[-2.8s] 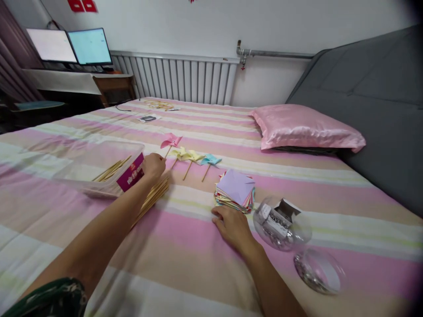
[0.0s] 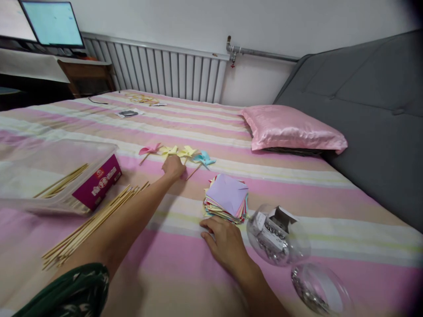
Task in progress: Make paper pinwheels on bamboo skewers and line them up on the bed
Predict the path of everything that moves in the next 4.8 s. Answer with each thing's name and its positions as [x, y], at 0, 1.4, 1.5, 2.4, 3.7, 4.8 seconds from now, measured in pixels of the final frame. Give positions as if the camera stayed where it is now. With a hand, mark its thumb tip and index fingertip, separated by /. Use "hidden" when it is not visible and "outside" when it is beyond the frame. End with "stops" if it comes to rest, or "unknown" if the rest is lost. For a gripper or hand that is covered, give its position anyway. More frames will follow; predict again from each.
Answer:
purple paper square: [227, 193] [227, 193] [227, 193] [227, 193] [230, 189] [249, 181]
left hand: [184, 169]/[181, 167] [204, 171]/[201, 176] [201, 178]/[198, 183] [195, 195]/[195, 193] [195, 196]/[195, 197] [223, 230]/[227, 205]
right hand: [205, 233]/[200, 227] [205, 233]/[201, 225] [205, 233]/[201, 225] [230, 212]/[227, 197] [234, 205]/[227, 197] [257, 202]/[259, 201]

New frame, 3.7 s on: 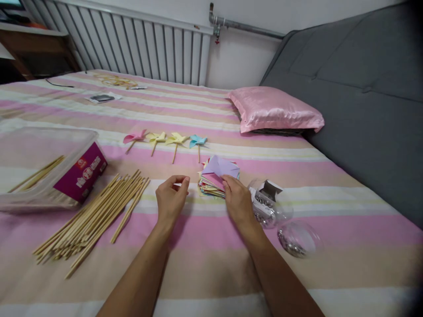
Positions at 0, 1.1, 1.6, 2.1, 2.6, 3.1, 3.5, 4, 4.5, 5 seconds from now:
purple paper square: [221, 170] [240, 159] [206, 185] [205, 218] [207, 222] [207, 229] [208, 228] stops
left hand: [189, 178]/[188, 180] [218, 206]/[220, 184] [183, 181]/[204, 177] [208, 209]/[203, 212] [197, 224]/[185, 232] [209, 215]/[207, 217] [209, 213]/[207, 215] [204, 207]/[196, 215] [205, 235]/[208, 218] [194, 240]/[202, 209]
right hand: [227, 183]/[219, 177] [248, 175]/[249, 175] [221, 183]/[222, 186] [224, 201]/[222, 196] [214, 221]/[216, 226] [207, 226]/[210, 231] [211, 219]/[213, 226] [217, 209]/[221, 218] [213, 237]/[208, 213] [220, 244]/[212, 208]

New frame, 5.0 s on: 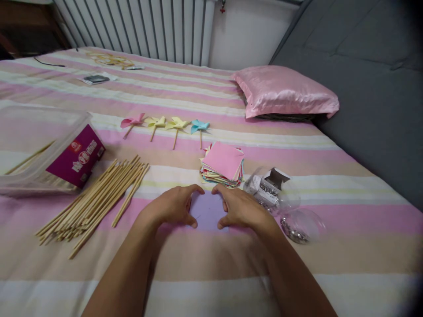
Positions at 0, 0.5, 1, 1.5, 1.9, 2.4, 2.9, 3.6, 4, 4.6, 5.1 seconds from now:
purple paper square: [208, 211] [209, 210] [201, 193] [204, 188] [195, 176] [199, 184] [201, 191] [203, 193] [203, 189] [204, 182] [209, 191]
left hand: [195, 226]/[203, 195] [190, 187]/[187, 188] [185, 158]/[204, 180] [202, 181]/[206, 186] [188, 170]/[192, 174] [196, 178]/[201, 181] [200, 181]/[205, 184] [206, 190]/[208, 185] [206, 185]/[206, 179] [208, 181]/[207, 175] [202, 181]/[207, 190]
right hand: [221, 230]/[213, 194] [217, 206]/[219, 191] [217, 179]/[220, 184] [222, 168]/[223, 172] [222, 181]/[216, 173] [213, 196]/[210, 195] [211, 190]/[214, 197] [211, 190]/[217, 196] [209, 189]/[214, 179] [210, 181]/[216, 185] [214, 188]/[213, 187]

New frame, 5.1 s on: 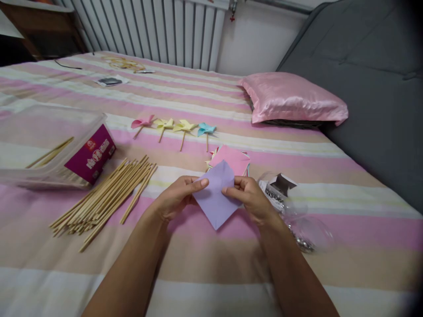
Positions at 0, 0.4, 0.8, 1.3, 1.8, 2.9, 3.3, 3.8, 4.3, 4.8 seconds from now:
purple paper square: [217, 193] [217, 197] [215, 199] [201, 181] [203, 184] [207, 182] [208, 182] [209, 183] [214, 184] [214, 196]
left hand: [212, 183]/[214, 192] [215, 200]/[215, 201] [216, 198]/[215, 198] [202, 177]/[199, 178] [205, 181]/[206, 180] [212, 180]/[210, 182] [215, 182]/[212, 182] [212, 181]/[210, 182] [218, 184]/[218, 181] [218, 194]/[218, 188]
right hand: [221, 190]/[221, 189] [219, 197]/[220, 195] [216, 197]/[215, 196] [226, 180]/[231, 159] [216, 194]/[213, 191] [215, 182]/[219, 188] [216, 183]/[219, 189] [214, 184]/[222, 181] [217, 183]/[233, 159] [216, 192]/[220, 166]

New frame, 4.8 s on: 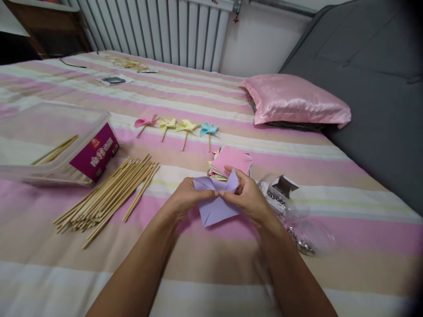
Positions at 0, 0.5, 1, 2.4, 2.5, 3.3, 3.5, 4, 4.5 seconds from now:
purple paper square: [217, 195] [204, 176] [204, 178] [213, 175] [213, 175] [218, 180] [219, 181] [219, 203] [218, 203]
left hand: [221, 194]/[221, 188] [203, 173]/[200, 168] [204, 173]/[201, 169] [216, 177]/[215, 173] [216, 177]/[214, 174] [221, 181]/[219, 176] [223, 182]/[220, 178] [219, 199]/[217, 203] [218, 202]/[217, 205]
right hand: [219, 191]/[223, 167] [232, 177]/[241, 159] [215, 191]/[209, 184] [219, 180]/[220, 185] [219, 181]/[220, 185] [221, 182]/[233, 167] [222, 182]/[232, 167] [222, 200]/[223, 182] [220, 202]/[221, 180]

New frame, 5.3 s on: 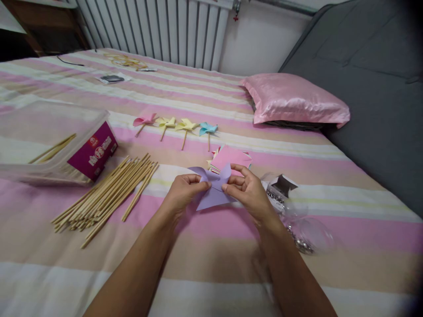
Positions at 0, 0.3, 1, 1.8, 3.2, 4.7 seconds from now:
purple paper square: [215, 187] [203, 178] [204, 179] [211, 173] [205, 175] [209, 175]
left hand: [214, 185]/[210, 187] [203, 176]/[200, 175] [203, 176]/[202, 172] [211, 177]/[207, 184] [206, 175]/[203, 182] [212, 176]/[206, 179]
right hand: [222, 185]/[226, 167] [227, 182]/[226, 176] [211, 194]/[202, 189] [215, 181]/[216, 185] [230, 182]/[231, 174] [279, 191]/[274, 191]

